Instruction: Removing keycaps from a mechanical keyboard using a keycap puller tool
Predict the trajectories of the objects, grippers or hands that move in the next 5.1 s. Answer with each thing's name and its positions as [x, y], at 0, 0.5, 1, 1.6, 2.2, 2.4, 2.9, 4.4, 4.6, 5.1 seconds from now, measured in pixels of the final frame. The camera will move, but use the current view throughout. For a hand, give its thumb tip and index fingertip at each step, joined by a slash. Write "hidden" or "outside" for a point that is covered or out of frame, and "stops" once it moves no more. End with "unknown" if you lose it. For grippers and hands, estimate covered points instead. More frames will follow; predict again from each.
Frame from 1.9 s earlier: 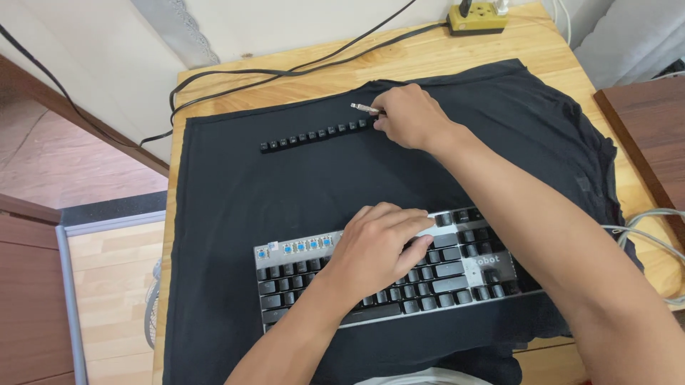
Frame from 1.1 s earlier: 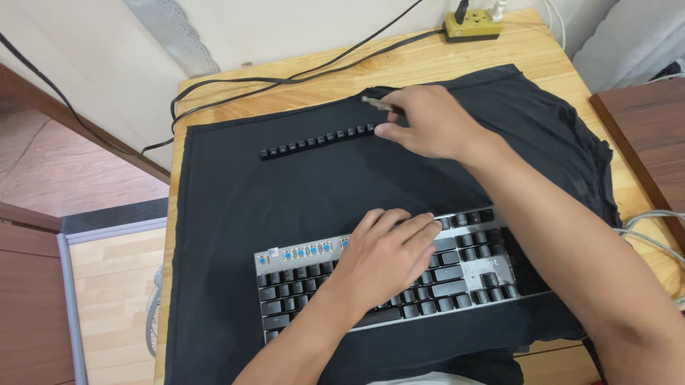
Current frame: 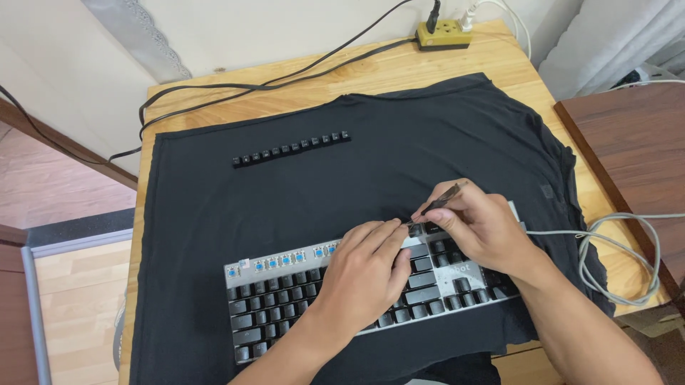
metal keycap puller: [440, 201] [428, 229] [434, 231] [433, 233] [428, 232] [427, 224] [439, 231] [441, 224] [461, 221] [409, 167]
black keycap: [415, 229] [415, 229] [415, 229] hidden hidden hidden [403, 239] [405, 238] [402, 241] [408, 230]
left hand: [407, 250]/[408, 226] [403, 250]/[404, 228] [405, 250]/[404, 229] [405, 251]/[404, 228] [407, 252]/[409, 242] [410, 253]/[412, 245] [417, 252]/[403, 223] [406, 248]/[404, 222] [408, 247]/[409, 231] [397, 246]/[399, 216]
right hand: [429, 214]/[427, 210] [417, 237]/[410, 231] [420, 241]/[420, 237] [422, 235]/[414, 236] [423, 232]/[414, 228] [423, 228]/[421, 229] [421, 240]/[413, 231] [419, 235]/[423, 219] [457, 230]/[461, 247] [413, 240]/[408, 220]

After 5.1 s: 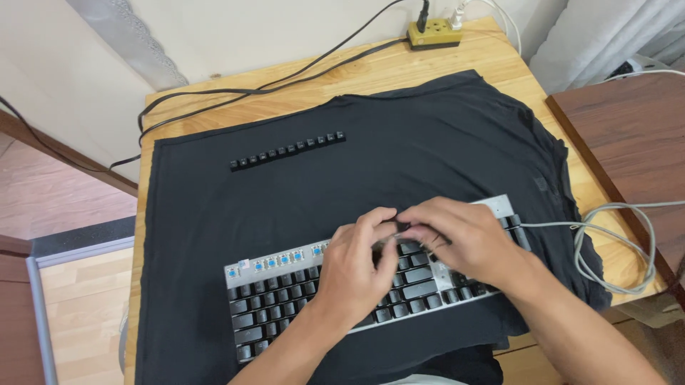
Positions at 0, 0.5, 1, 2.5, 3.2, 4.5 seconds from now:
metal keycap puller: [402, 164] [366, 129] [346, 128] [444, 203] [437, 219] [443, 221]
black keycap: [401, 225] hidden hidden [348, 135] stops
left hand: [392, 241]/[393, 212] [409, 251]/[407, 234] [408, 252]/[406, 233] [422, 263]/[418, 227] [421, 264]/[414, 236] [420, 260]/[407, 225]
right hand: [407, 234]/[401, 216] [368, 138]/[364, 129] [354, 138]/[350, 131] [434, 218]/[431, 209] [430, 226]/[422, 217] [430, 225]/[425, 223]

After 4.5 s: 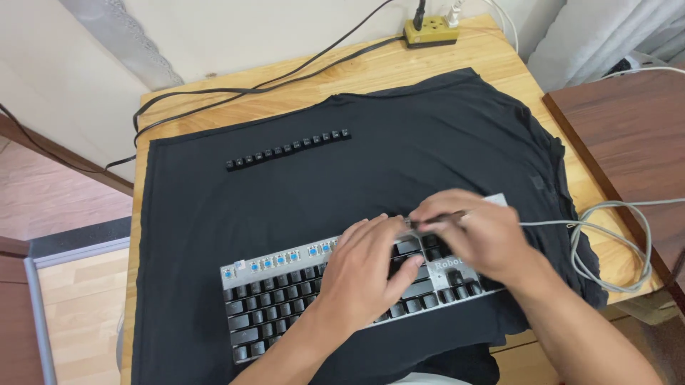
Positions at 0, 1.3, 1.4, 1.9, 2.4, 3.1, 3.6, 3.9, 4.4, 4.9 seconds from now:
metal keycap puller: [439, 220] [455, 244] [471, 251] [435, 251] [434, 176] [353, 120] [360, 111] [414, 133] [529, 164] [464, 196]
black keycap: hidden [408, 242] [405, 242] [401, 236] [403, 173] [352, 132] stops
left hand: [416, 259]/[403, 225] [407, 250]/[401, 241] [402, 250]/[399, 238] [394, 244]/[392, 232] [401, 250]/[396, 231] [402, 253]/[395, 229] [404, 254]/[403, 234] [413, 259]/[408, 239] stops
right hand: [426, 225]/[421, 222] [421, 233]/[426, 238] [449, 244]/[442, 245] [403, 242]/[402, 226] [409, 178]/[403, 164] [359, 135]/[362, 137] [366, 137]/[361, 110] [420, 153]/[402, 142] [507, 182]/[519, 159] [449, 206]/[449, 202]

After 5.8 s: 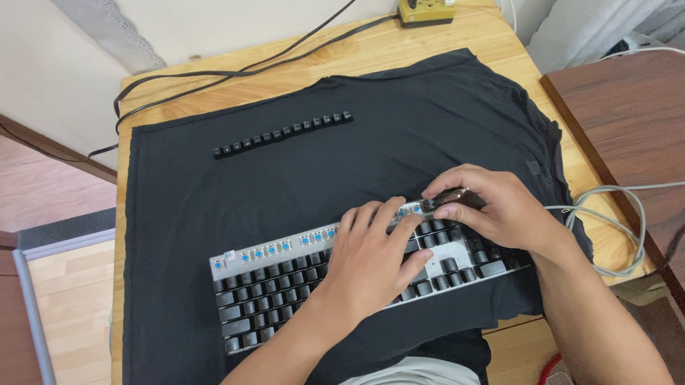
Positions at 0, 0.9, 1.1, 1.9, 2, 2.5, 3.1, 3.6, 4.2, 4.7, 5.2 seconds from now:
metal keycap puller: [449, 197] [447, 198] [446, 199] [451, 201] [452, 202] [442, 213] [437, 213] [454, 222] [435, 219] [432, 169] [354, 95]
black keycap: [428, 205] [428, 205] [428, 205] [428, 205] [428, 205] [411, 218] [410, 222] [406, 218] [405, 215] [401, 166] [355, 113]
left hand: [426, 251]/[417, 218] [435, 249]/[418, 219] [436, 250]/[419, 220] [435, 249]/[418, 219] [434, 250]/[419, 220] [417, 230]/[406, 206] [421, 234]/[406, 215] [409, 228]/[409, 206] [398, 224]/[397, 200] [416, 234]/[409, 224] [414, 234]/[408, 227]
right hand: [435, 211]/[429, 197] [437, 202]/[431, 205] [436, 202]/[431, 205] [439, 203]/[431, 205] [446, 201]/[437, 202] [423, 218]/[417, 210] [416, 212]/[409, 210] [449, 205]/[449, 228] [414, 215]/[404, 206] [403, 169]/[401, 161] [363, 114]/[362, 114]

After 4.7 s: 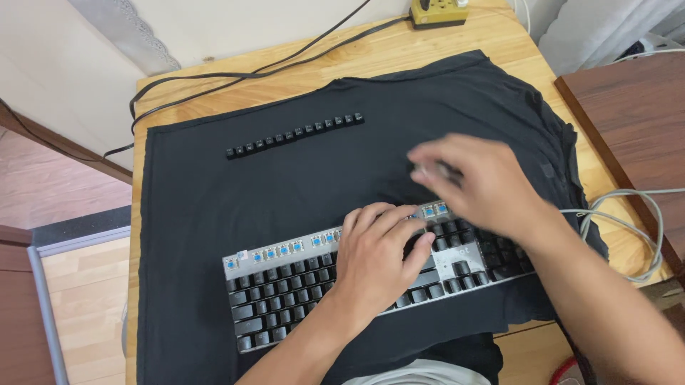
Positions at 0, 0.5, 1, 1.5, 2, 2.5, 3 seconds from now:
metal keycap puller: [446, 171] [367, 97] [368, 94] [475, 136] [519, 167] [486, 194] [481, 192]
black keycap: [416, 168] [367, 115] stops
left hand: [430, 235]/[422, 225] [428, 236]/[421, 228] [426, 235]/[421, 229] [439, 243]/[424, 226] [465, 248]/[449, 218] [457, 247]/[447, 220] [455, 248]/[447, 220]
right hand: [417, 171]/[415, 163] [375, 116]/[374, 116] [373, 120]/[369, 103] [465, 167]/[447, 139] [496, 184]/[502, 168] [470, 210]/[466, 185] [468, 201]/[458, 199]

